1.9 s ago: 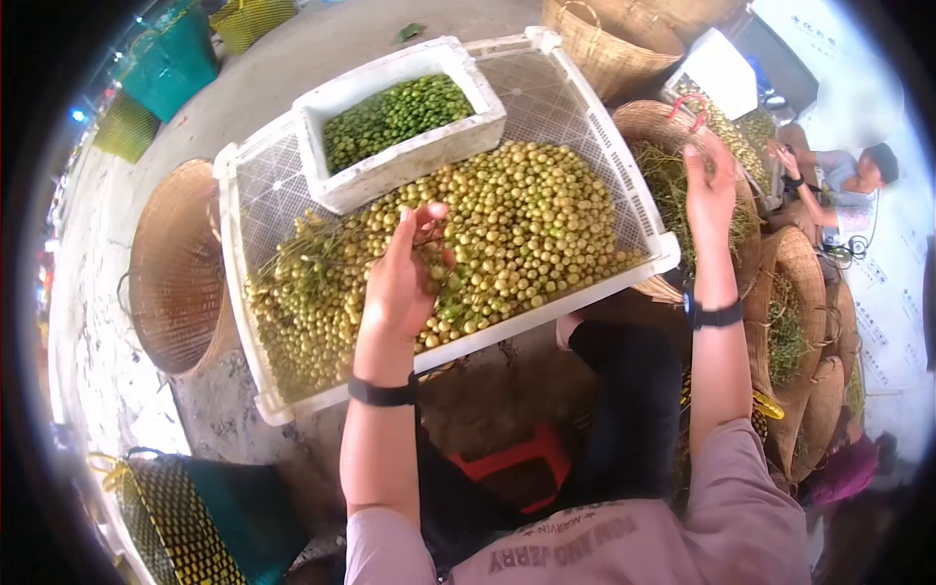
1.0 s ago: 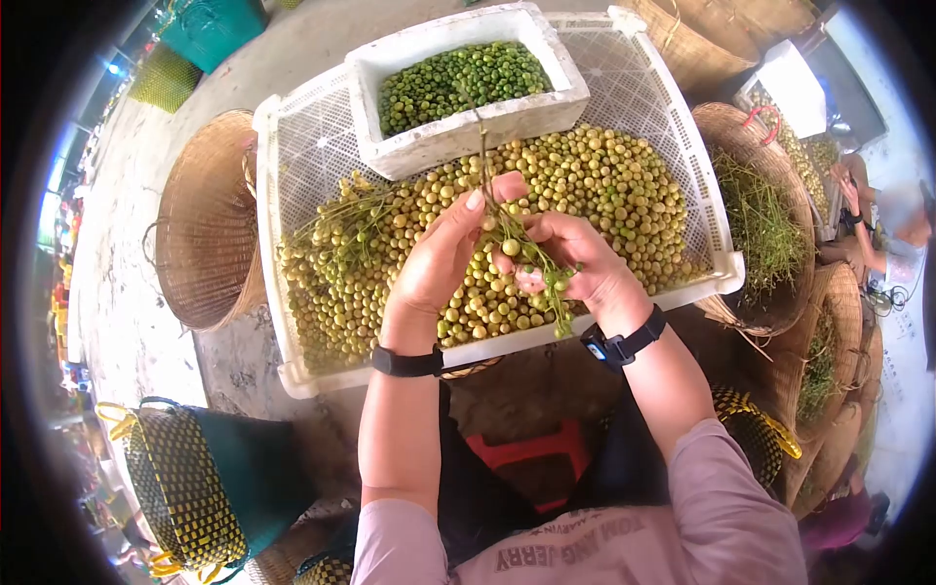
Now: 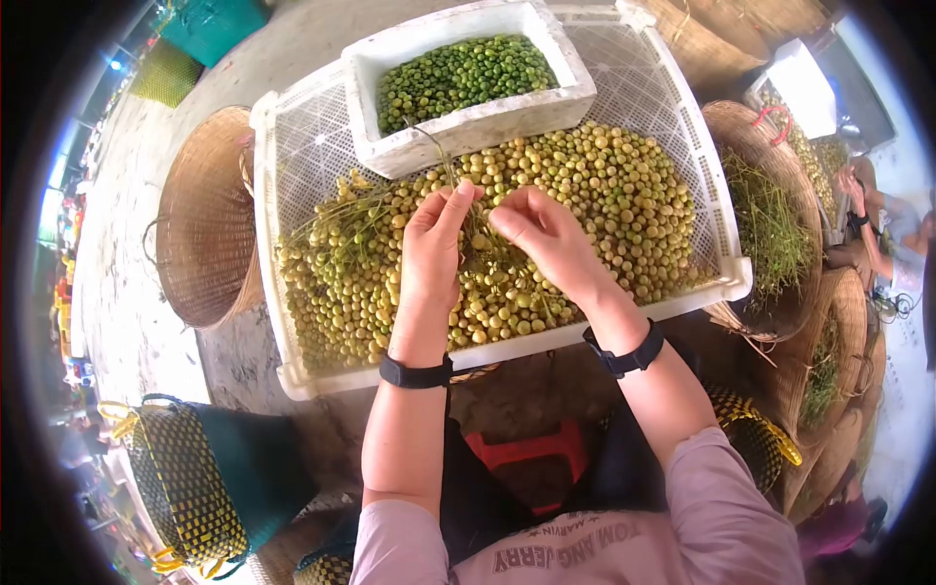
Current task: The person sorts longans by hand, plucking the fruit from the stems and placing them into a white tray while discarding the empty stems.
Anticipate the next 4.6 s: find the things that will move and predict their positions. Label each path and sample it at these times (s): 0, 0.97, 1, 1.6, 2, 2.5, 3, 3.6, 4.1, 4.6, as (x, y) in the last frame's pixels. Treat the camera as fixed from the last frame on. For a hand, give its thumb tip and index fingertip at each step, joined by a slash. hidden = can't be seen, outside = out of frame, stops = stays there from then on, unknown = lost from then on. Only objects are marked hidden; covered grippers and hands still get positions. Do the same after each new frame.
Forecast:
bunch of longan stems with small fruit: (480, 231) (471, 234) (467, 230) (453, 224) (424, 207) (455, 211) (434, 206) (438, 213) (411, 217) (387, 230)
left hand: (463, 185)/(477, 192) (452, 177)/(457, 203) (445, 177)/(453, 201) (418, 175)/(430, 197) (381, 181)/(394, 196) (415, 176)/(428, 194) (383, 181)/(395, 193) (383, 179)/(394, 187) (361, 187)/(374, 187) (353, 188)/(369, 185)
right hand: (504, 207)/(502, 219) (497, 228)/(499, 227) (504, 223)/(504, 224) (493, 243)/(503, 234) (505, 244)/(499, 260) (490, 236)/(485, 248) (520, 210)/(493, 219) (514, 217)/(490, 244) (560, 203)/(533, 218) (507, 245)/(492, 258)

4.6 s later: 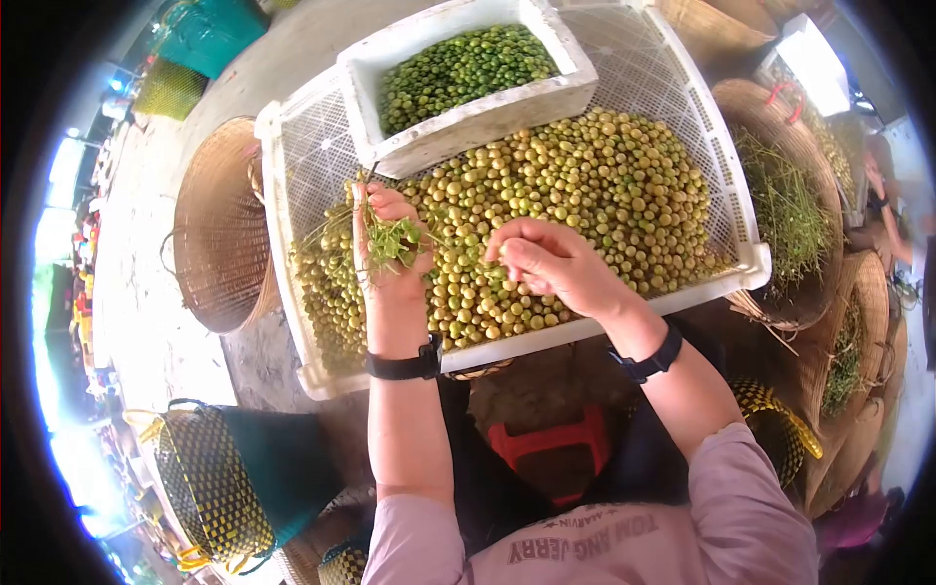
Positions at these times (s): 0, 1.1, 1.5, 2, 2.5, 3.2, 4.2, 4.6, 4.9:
bunch of longan stems with small fruit: (389, 234) (422, 245) (398, 241) (439, 198) (484, 194) (477, 217) (438, 223) (427, 225) (476, 223)
left hand: (353, 195)/(367, 192) (392, 182)/(401, 190) (367, 189)/(377, 191) (392, 180)/(406, 165) (459, 182)/(486, 169) (443, 182)/(468, 189) (428, 205)/(418, 204) (414, 184)/(417, 194) (470, 186)/(467, 194)
right hand: (507, 245)/(494, 258) (482, 254)/(486, 255) (504, 245)/(493, 250) (500, 240)/(499, 241) (530, 202)/(530, 202) (539, 210)/(527, 220) (595, 151)/(582, 151) (576, 162)/(563, 177) (499, 223)/(509, 216)

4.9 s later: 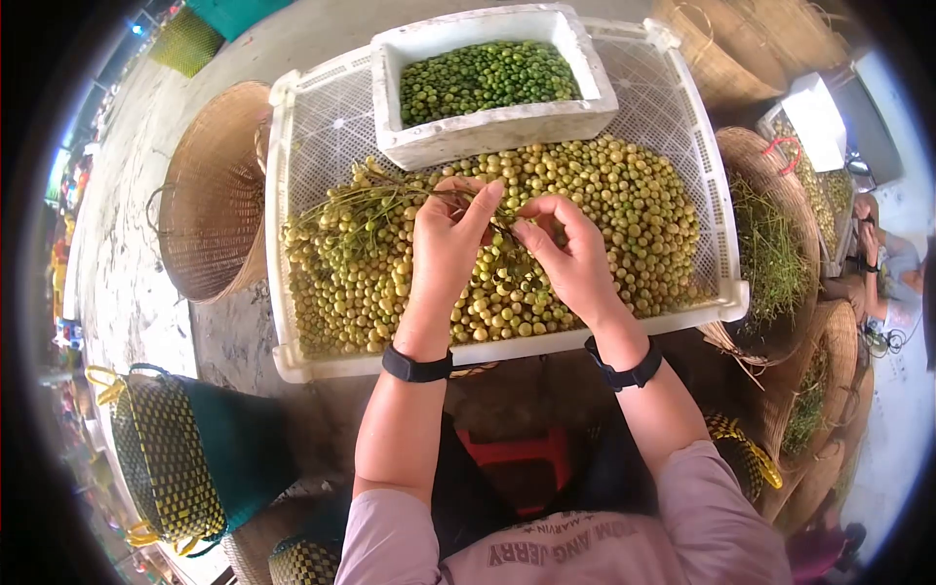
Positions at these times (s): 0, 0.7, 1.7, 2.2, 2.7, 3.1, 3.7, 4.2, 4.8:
bunch of longan stems with small fruit: (494, 222) (495, 213) (485, 223) (496, 229) (455, 209) (459, 220) (485, 238) (513, 262) (479, 263)
left hand: (496, 186)/(489, 193) (481, 182)/(475, 190) (451, 174)/(459, 187) (455, 171)/(467, 191) (410, 168)/(422, 198) (392, 167)/(408, 187) (462, 183)/(467, 191) (520, 207)/(517, 213) (456, 189)/(470, 186)
right hand: (518, 226)/(526, 220) (523, 220)/(528, 218) (557, 208)/(536, 216) (537, 226)/(522, 230) (516, 247)/(537, 236) (540, 242)/(539, 241) (573, 212)/(575, 209) (553, 231)/(556, 216) (585, 202)/(573, 201)

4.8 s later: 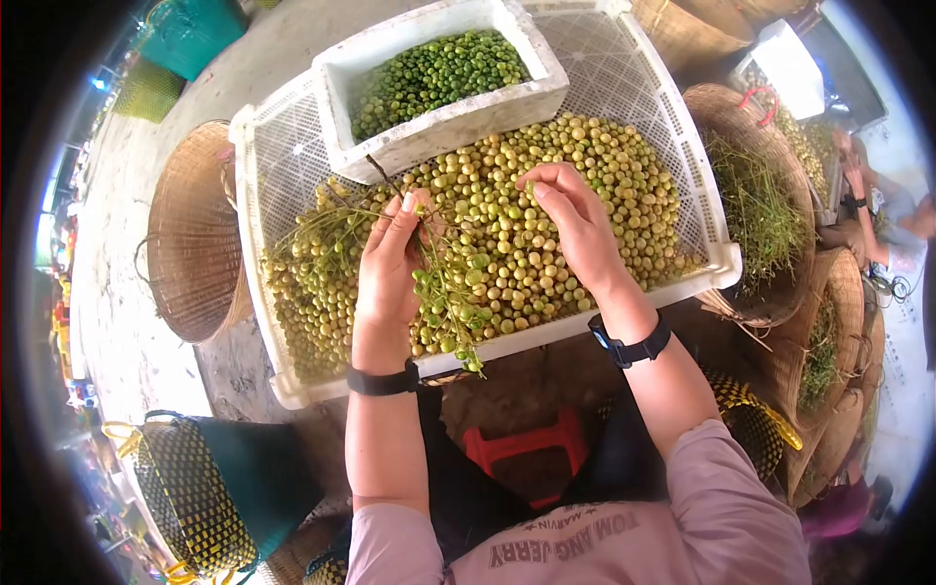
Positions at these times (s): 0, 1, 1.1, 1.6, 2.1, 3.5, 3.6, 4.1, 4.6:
bunch of longan stems with small fruit: (439, 271) (438, 274) (441, 272) (446, 273) (457, 263) (432, 261) (433, 261) (432, 243) (425, 245)
left hand: (401, 201)/(419, 194) (416, 196)/(440, 209) (420, 196)/(443, 210) (426, 197)/(447, 208) (454, 206)/(450, 217) (379, 194)/(387, 180) (381, 194)/(387, 179) (391, 190)/(402, 204) (373, 192)/(385, 204)
right hand: (538, 190)/(526, 191) (523, 213)/(512, 219) (506, 224)/(498, 229) (508, 228)/(499, 231) (475, 237)/(492, 226) (474, 230)/(469, 254) (471, 237)/(466, 257) (479, 230)/(472, 232) (484, 229)/(486, 255)

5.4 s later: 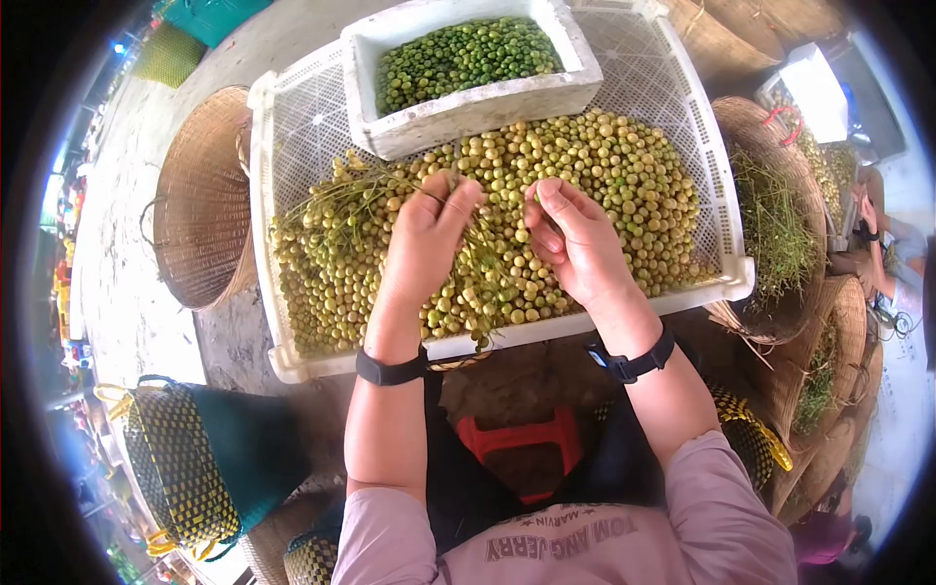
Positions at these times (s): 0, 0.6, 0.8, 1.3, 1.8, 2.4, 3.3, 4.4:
bunch of longan stems with small fruit: (475, 256) (516, 256) (513, 258) (453, 235) (456, 227) (455, 250) (428, 231) (417, 224)
left hand: (468, 181)/(474, 196) (523, 198)/(526, 214) (501, 185)/(509, 191) (415, 169)/(434, 166) (401, 169)/(418, 169) (423, 169)/(440, 180) (370, 181)/(393, 171) (345, 190)/(365, 191)
right hand: (544, 187)/(534, 196) (539, 186)/(529, 194) (563, 180)/(553, 201) (508, 228)/(507, 238) (501, 231)/(498, 224) (494, 223)/(488, 243) (506, 225)/(487, 239) (499, 230)/(485, 240)

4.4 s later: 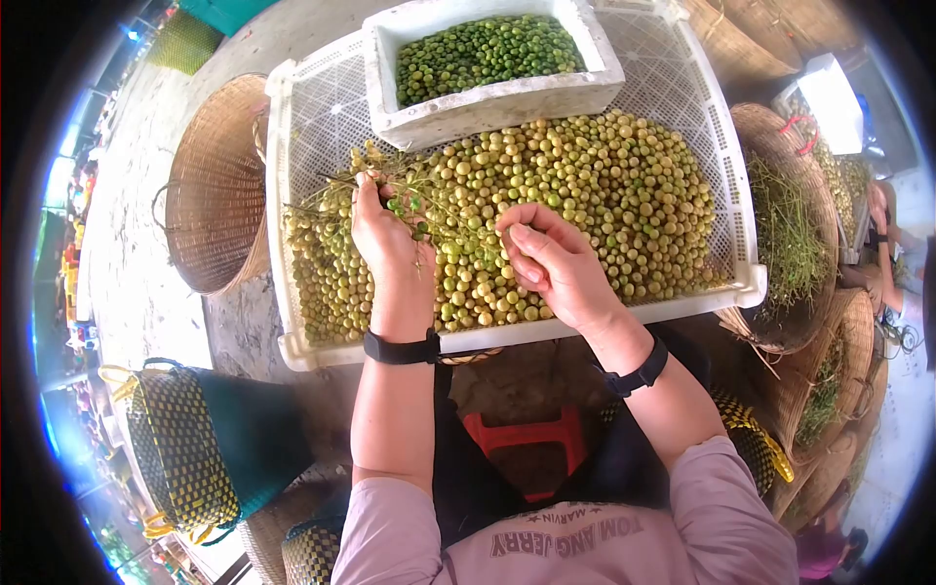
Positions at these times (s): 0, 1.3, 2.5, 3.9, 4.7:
bunch of longan stems with small fruit: (436, 216) (417, 221) (436, 218) (427, 189) (450, 189)
left hand: (364, 179)/(384, 181) (332, 188)/(350, 190) (361, 182)/(380, 185) (369, 163)/(380, 172) (390, 162)/(404, 169)
right hand: (520, 226)/(505, 234) (489, 251)/(486, 259) (492, 246)/(486, 242) (506, 251)/(485, 262) (496, 238)/(482, 250)

